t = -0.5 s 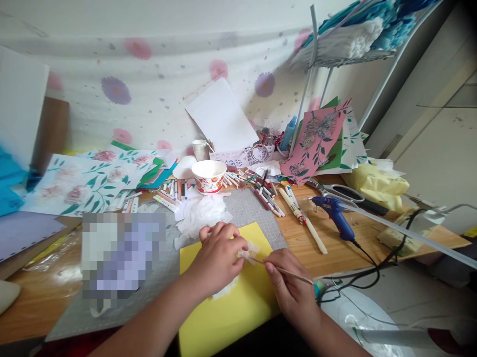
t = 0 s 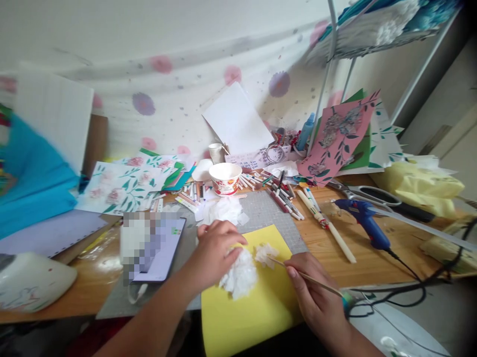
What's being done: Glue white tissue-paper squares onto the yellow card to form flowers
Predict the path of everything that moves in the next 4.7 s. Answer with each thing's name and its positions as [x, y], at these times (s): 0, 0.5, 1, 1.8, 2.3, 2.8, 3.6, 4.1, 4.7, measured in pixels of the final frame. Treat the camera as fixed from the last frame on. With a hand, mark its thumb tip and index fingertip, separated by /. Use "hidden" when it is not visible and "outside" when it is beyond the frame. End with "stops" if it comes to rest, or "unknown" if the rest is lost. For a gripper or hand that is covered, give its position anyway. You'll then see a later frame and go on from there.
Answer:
wooden craft stick: [306, 276] [303, 276] [302, 276] [297, 267] [313, 274] [301, 275] [305, 277] [309, 278] [305, 275]
left hand: [234, 246]/[243, 247] [222, 240]/[225, 244] [262, 246]/[264, 252] [260, 246]/[263, 250] [261, 255]/[266, 260] [257, 255]/[263, 258] [202, 228]/[208, 226] [208, 231]/[213, 236] [263, 250]/[265, 259]

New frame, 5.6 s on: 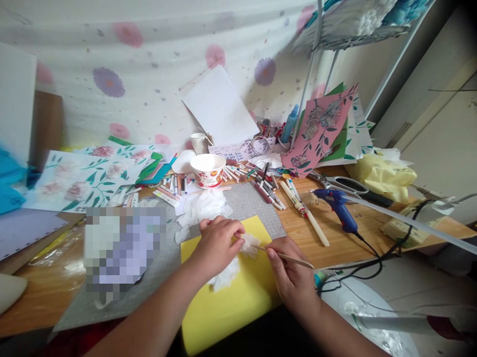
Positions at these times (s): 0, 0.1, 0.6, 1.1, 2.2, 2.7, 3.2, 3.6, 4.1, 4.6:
wooden craft stick: [283, 256] [284, 256] [281, 256] [287, 263] [290, 255] [280, 245] [292, 237] [283, 243] [291, 241] [281, 242]
white tissue-paper square: hidden hidden [234, 228] [242, 233] [255, 245] [250, 247] [257, 244] [254, 248] [252, 244] [249, 243]
left hand: [238, 239]/[241, 238] [237, 238]/[242, 237] [222, 225]/[228, 224] [235, 227]/[238, 227] [248, 241]/[253, 241] [247, 255]/[246, 246] [242, 243]/[246, 251] [239, 243]/[242, 248] stops
right hand: [271, 250]/[265, 257] [271, 250]/[265, 257] [269, 249]/[262, 255] [274, 254]/[265, 257] [278, 248]/[272, 257] [271, 239]/[266, 247] [283, 229]/[278, 239] [274, 236]/[272, 248] [283, 234]/[277, 242] [271, 236]/[271, 244]

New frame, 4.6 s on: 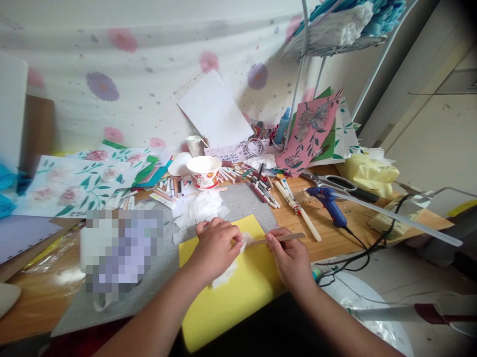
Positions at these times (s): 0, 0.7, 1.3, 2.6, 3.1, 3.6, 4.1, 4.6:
wooden craft stick: [276, 239] [299, 249] [302, 233] [324, 274] [279, 298] [286, 247] [288, 244] [288, 244]
blue hot glue gun: [328, 201] [328, 201] [328, 201] [328, 201] [328, 201] [328, 201] [325, 197] [281, 290]
yellow card: [229, 286] [229, 286] [229, 286] [225, 270] [220, 280] [219, 274] stops
left hand: [236, 242]/[239, 247] [243, 301]/[256, 301] [251, 324]/[262, 314] [250, 324]/[257, 320] [240, 332]/[248, 324] [235, 319]/[243, 318] [236, 314]/[242, 317] [242, 323]/[248, 316]
right hand: [266, 233]/[266, 241] [282, 236]/[274, 230] [290, 222]/[284, 217] [303, 251]/[298, 253] [267, 295]/[266, 276] [298, 235]/[284, 225] [323, 204]/[327, 204] [284, 298]/[285, 303]

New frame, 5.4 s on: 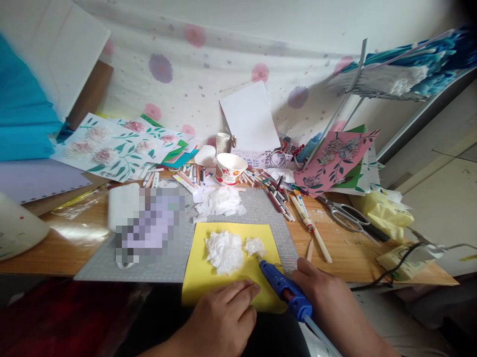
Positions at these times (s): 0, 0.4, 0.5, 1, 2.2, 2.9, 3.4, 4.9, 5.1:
blue hot glue gun: [286, 290] [288, 288] [288, 290] [285, 292] [288, 292] [289, 291] [292, 268] [363, 233] [363, 233]
left hand: [254, 318]/[256, 314] [254, 317]/[256, 314] [254, 318]/[255, 314] [255, 318]/[257, 312] [255, 317]/[256, 311] [254, 318]/[256, 314] [253, 318]/[255, 314] [250, 317]/[262, 320] [221, 279]/[237, 278]
right hand: [290, 285]/[293, 295] [292, 284]/[294, 291] [295, 285]/[298, 296] [294, 287]/[295, 297] [298, 290]/[296, 299] [300, 293]/[296, 298] [294, 281]/[301, 289] [322, 279]/[311, 256] [313, 282]/[301, 266]

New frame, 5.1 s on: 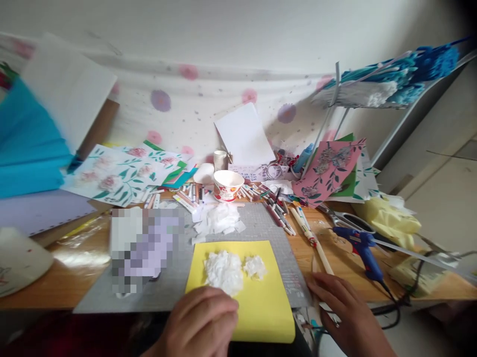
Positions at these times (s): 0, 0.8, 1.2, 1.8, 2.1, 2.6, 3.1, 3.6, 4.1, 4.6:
wooden craft stick: [315, 273] [285, 213] [278, 220] [281, 220] [295, 229] [312, 309] [324, 332] [288, 309] [278, 317] [296, 298]
white tissue-paper square: hidden hidden [229, 229] [234, 236] [246, 258] [257, 284] [258, 290] [254, 277] stops
left hand: [216, 305]/[232, 303] [212, 223]/[214, 224] [222, 230]/[222, 232] [237, 228]/[234, 231] [249, 248]/[242, 249] [249, 275]/[251, 281] [251, 278]/[249, 287] [249, 272]/[250, 279] [239, 274]/[243, 284] [239, 274]/[240, 285]
right hand: [320, 303]/[306, 284] [284, 210]/[281, 214] [282, 212]/[280, 217] [285, 211]/[281, 216] [302, 221]/[299, 226] [308, 312]/[304, 305] [319, 344]/[315, 326] [284, 314]/[276, 305] [277, 320]/[265, 314] [291, 300]/[285, 292]

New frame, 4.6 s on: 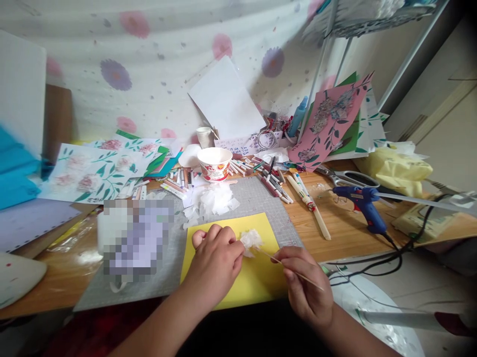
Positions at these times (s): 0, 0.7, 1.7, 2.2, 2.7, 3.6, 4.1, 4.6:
wooden craft stick: [291, 270] [292, 256] [292, 258] [297, 250] [322, 291] [284, 289] [307, 278] [293, 264]
white tissue-paper square: hidden hidden [207, 215] [221, 231] [261, 267] [254, 252] stops
left hand: [234, 252]/[237, 261] [209, 213]/[208, 208] [206, 215]/[210, 214] [212, 230]/[211, 235] [248, 257]/[253, 264] [246, 254]/[249, 264] [235, 259]/[240, 270] [190, 223]/[195, 225]
right hand: [287, 271]/[279, 265] [294, 258]/[285, 254] [294, 259]/[285, 256] [303, 252]/[297, 247] [327, 298]/[317, 286] [284, 291]/[272, 287] [304, 282]/[296, 273] [293, 268]/[286, 263]

